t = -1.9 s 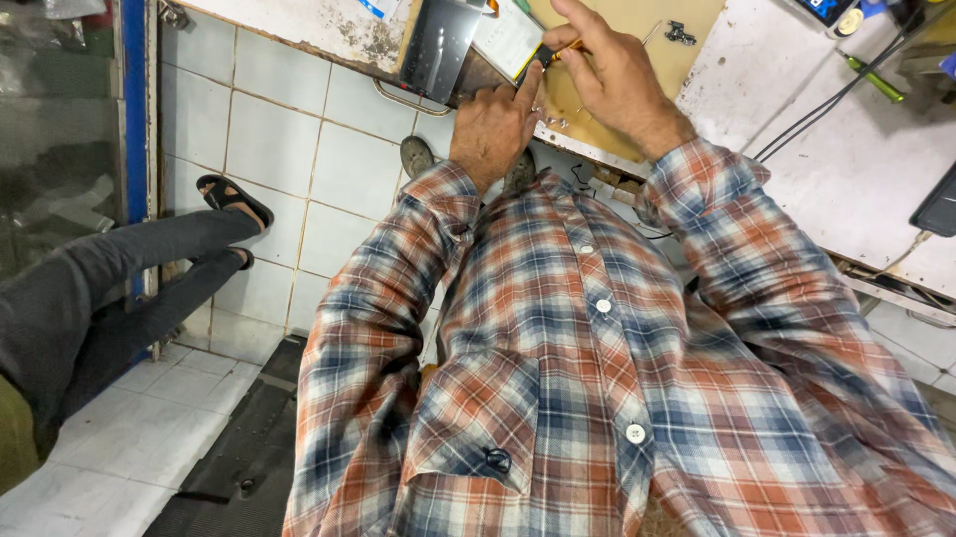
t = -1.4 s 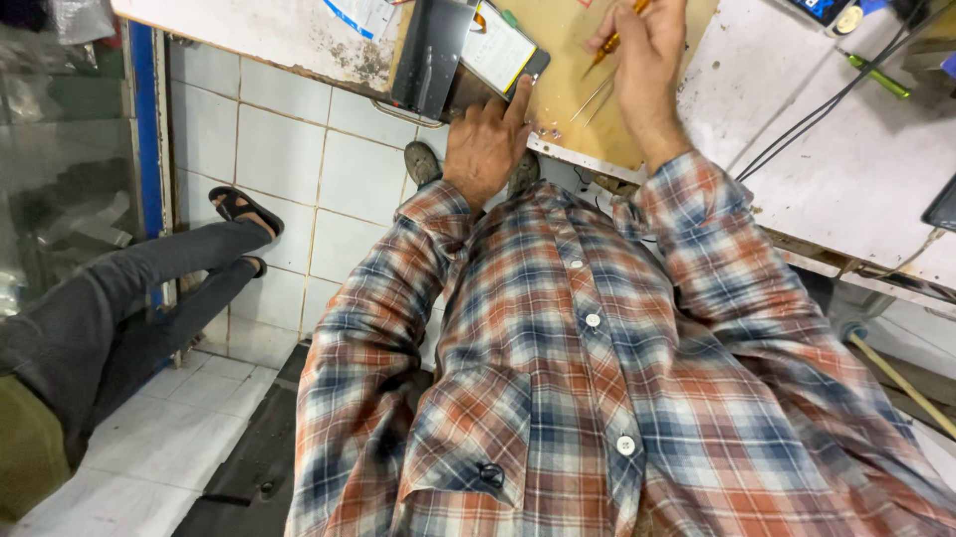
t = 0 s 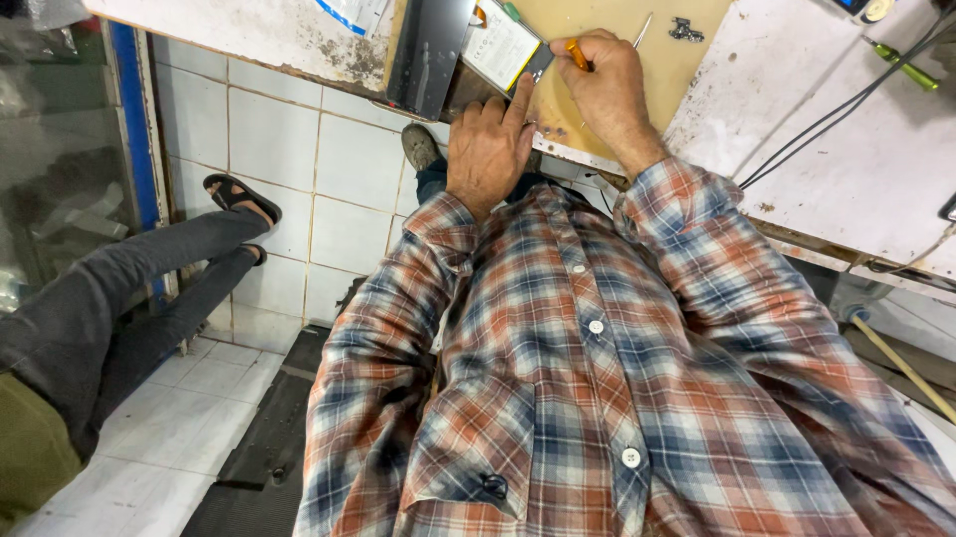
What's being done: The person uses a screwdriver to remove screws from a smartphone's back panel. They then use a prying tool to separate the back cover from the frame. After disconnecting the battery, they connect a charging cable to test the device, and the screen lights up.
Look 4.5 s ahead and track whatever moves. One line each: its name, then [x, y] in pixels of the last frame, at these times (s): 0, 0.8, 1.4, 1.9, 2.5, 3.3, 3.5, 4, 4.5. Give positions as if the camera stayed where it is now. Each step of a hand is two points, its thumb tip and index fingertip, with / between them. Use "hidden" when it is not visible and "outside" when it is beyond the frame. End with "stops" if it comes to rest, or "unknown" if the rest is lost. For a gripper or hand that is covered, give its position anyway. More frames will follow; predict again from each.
orange precision screwdriver: [578, 55] [569, 40] [570, 27] [563, 38] [603, 34] [591, 59] [584, 62] [570, 61] [570, 67]
left hand: [533, 133]/[525, 77] [519, 135]/[503, 90] [529, 150]/[508, 92] [541, 114]/[527, 60] [550, 119]/[532, 50] [558, 97]/[561, 39] [558, 102]/[563, 46] [556, 112]/[548, 54] [546, 128]/[536, 68]
right hand: [559, 56]/[557, 50] [550, 57]/[562, 47] [548, 49]/[560, 44] [543, 57]/[553, 54] [580, 36]/[599, 39] [576, 58]/[571, 47] [570, 54]/[566, 52] [558, 58]/[560, 53] [560, 61]/[566, 52]

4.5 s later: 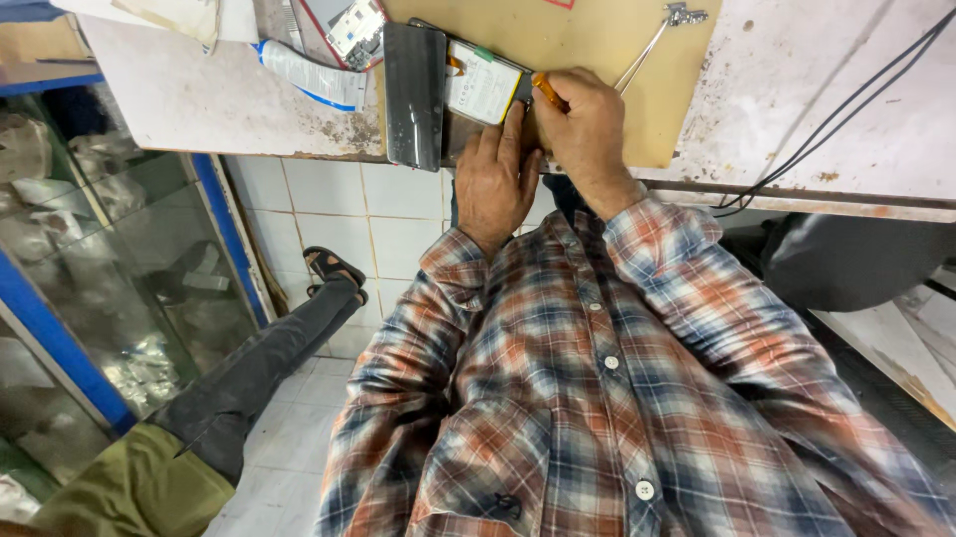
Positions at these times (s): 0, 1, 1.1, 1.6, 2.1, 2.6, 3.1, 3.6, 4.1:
orange precision screwdriver: [550, 92] [571, 56] [566, 57] [577, 57] [561, 68] [554, 67] [545, 60] stops
left hand: [537, 154]/[513, 102] [519, 141]/[507, 110] [517, 143]/[508, 116] [512, 145]/[502, 127] [512, 140]/[507, 116] [510, 145]/[509, 115] [511, 151]/[511, 116] [513, 150]/[514, 119] [509, 169]/[501, 130]
right hand: [538, 88]/[543, 78] [544, 77]/[550, 67] [540, 82]/[544, 73] [554, 71]/[557, 65] [541, 74]/[561, 74] [539, 77]/[543, 67] stops

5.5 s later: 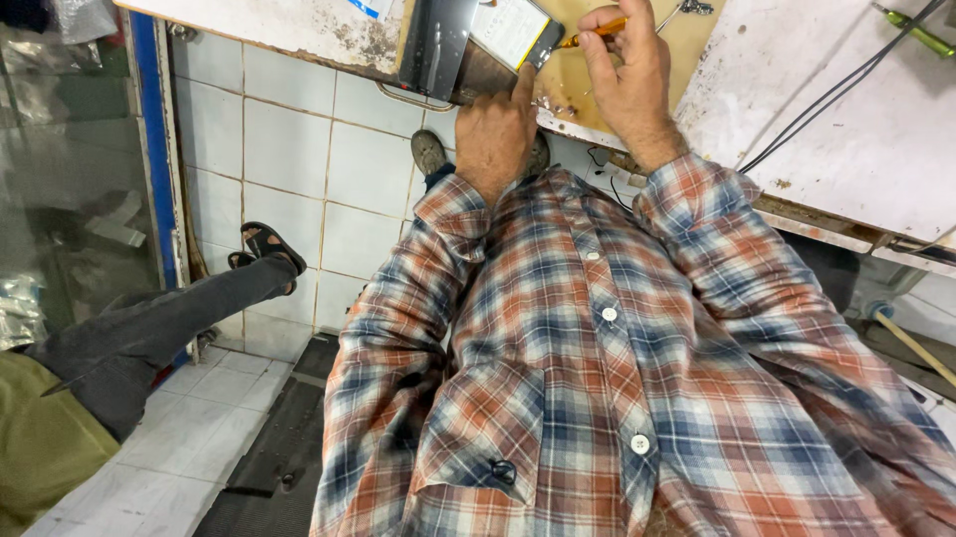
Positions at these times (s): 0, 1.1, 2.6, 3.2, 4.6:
orange precision screwdriver: [600, 31] hidden [623, 15] [608, 22] [550, 46]
right hand: [586, 34]/outside [563, 43]/[576, 0] outside [603, 29]/[599, 25] [548, 59]/[551, 45]

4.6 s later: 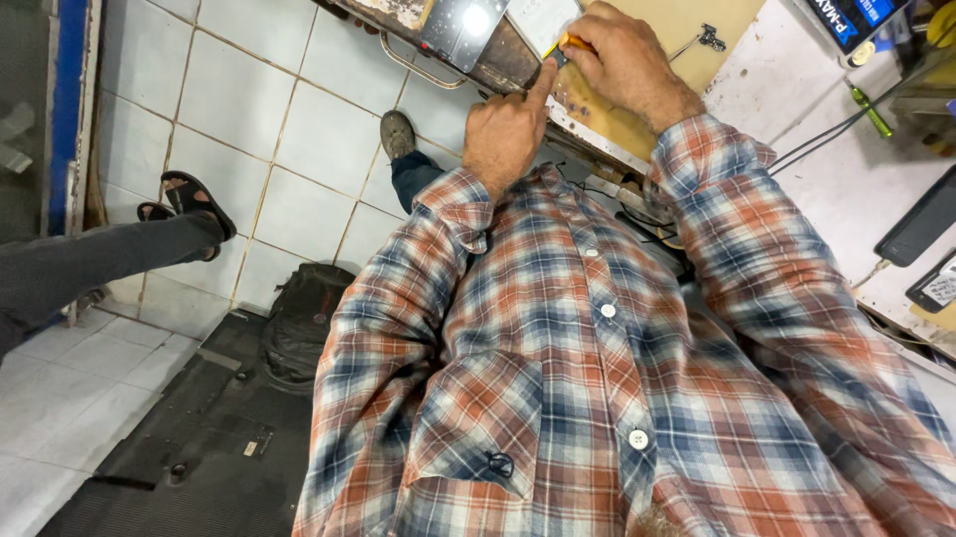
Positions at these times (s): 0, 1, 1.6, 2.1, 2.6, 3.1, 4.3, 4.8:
orange precision screwdriver: [572, 40] [622, 13] [601, 29] [597, 43] [593, 45] hidden [634, 26] [606, 43]
left hand: [546, 112]/[547, 58] [542, 111]/[542, 57] [545, 114]/[542, 58] [546, 115]/[545, 60] [542, 118]/[549, 65] [535, 137]/[546, 67] [524, 154]/[552, 72] [511, 139]/[549, 74]
right hand: [568, 53]/[572, 39] [616, 7]/outside [596, 35]/outside [591, 49]/[597, 5] [586, 49]/outside [568, 68]/[586, 18] [631, 29]/[630, 21] [617, 26]/[625, 22]

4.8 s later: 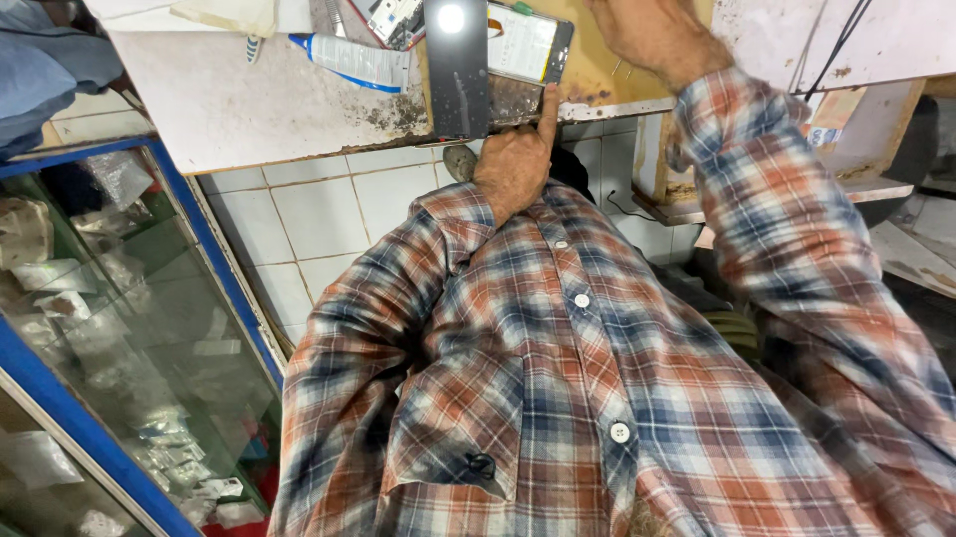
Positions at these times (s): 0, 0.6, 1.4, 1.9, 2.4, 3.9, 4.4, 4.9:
orange precision screwdriver: [584, 33] [559, 70] [572, 70] [589, 41] [595, 87] [565, 84] [561, 82] [595, 51]
left hand: [534, 159]/[542, 88] [532, 157]/[546, 90] [533, 164]/[553, 100] [534, 154]/[554, 87] [533, 156]/[547, 87] [533, 154]/[545, 85] [537, 156]/[541, 85] [540, 158]/[541, 127]
right hand: [588, 13]/[596, 3] [555, 86]/[556, 72] [554, 85]/[561, 69] [587, 54]/[587, 45] [591, 83]/[613, 69] [565, 94]/[567, 71] [550, 93]/[556, 50] [544, 96]/[543, 61]

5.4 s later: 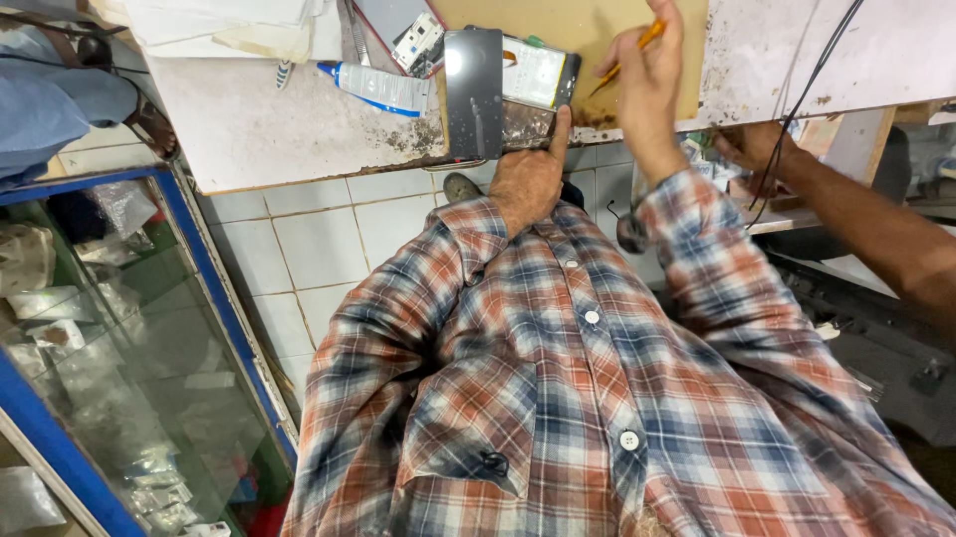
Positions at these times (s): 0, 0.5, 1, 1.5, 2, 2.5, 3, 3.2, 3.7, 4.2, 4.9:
orange precision screwdriver: [633, 52] [616, 11] [605, 48] [595, 81] [593, 85] [592, 86] [595, 82] [597, 76] [595, 68] [593, 65] [591, 60]
right hand: [619, 42]/outside [598, 15]/[609, 5] [602, 29]/[609, 31] [580, 84]/[584, 78] [575, 86]/[580, 82] [575, 87]/[580, 82] [575, 86]/[575, 82] stops

